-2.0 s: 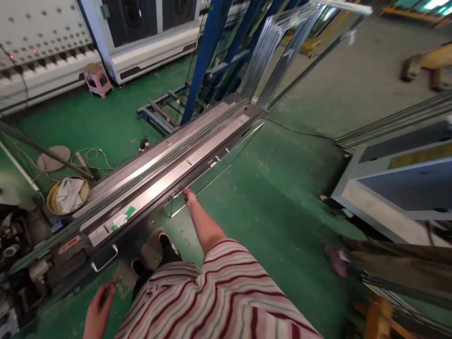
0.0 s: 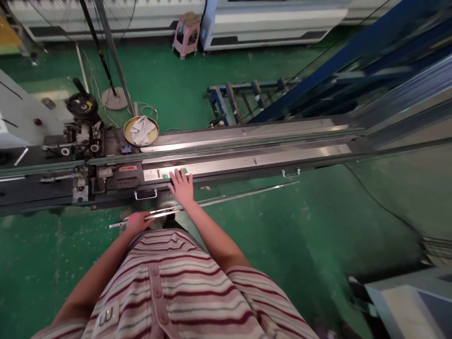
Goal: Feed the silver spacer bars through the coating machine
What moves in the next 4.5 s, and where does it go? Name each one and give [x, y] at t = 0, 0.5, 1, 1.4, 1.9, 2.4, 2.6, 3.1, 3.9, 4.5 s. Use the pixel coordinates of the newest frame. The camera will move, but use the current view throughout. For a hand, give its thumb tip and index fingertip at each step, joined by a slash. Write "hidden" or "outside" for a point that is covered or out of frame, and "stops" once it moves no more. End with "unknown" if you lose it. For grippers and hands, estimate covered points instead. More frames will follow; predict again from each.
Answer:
rectangular silver spacer bar frame: [205, 202] [260, 181] [287, 169] [266, 146] [266, 135] [217, 142] [184, 146] [125, 153] [61, 172] outside
left hand: [154, 217]/[152, 218] [170, 205]/[169, 206] [140, 171]/[150, 173] [158, 142]/[144, 121] [173, 132]/[165, 117] [123, 141]/[108, 126] [86, 146]/[70, 131] [11, 157]/outside outside [1, 233]/outside
right hand: [171, 181]/[173, 169] [291, 212]/[319, 222] unknown

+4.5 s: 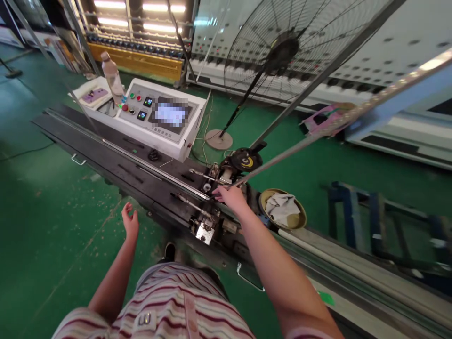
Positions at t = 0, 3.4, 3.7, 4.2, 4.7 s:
rectangular silver spacer bar frame: [157, 169] [246, 265] outside outside outside
left hand: [136, 210]/[130, 203] [107, 241]/[129, 203] [351, 295]/[291, 238] outside/[427, 252] outside

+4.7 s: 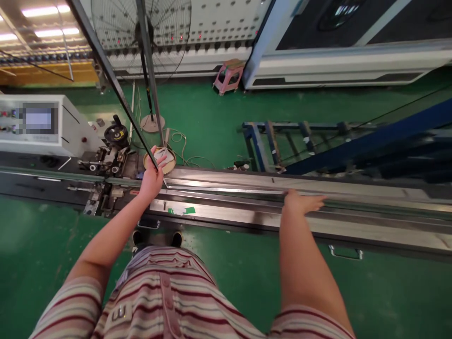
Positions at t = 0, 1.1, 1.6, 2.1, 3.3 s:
rectangular silver spacer bar frame: [254, 192] [134, 180] [140, 179] [101, 177] [2, 178]
left hand: [162, 167]/[153, 148] [43, 158]/[35, 145] unknown
right hand: [287, 193]/[325, 199] [164, 183]/[174, 185] [233, 179]/[254, 183] [204, 173]/[199, 176] [78, 172]/[77, 175]

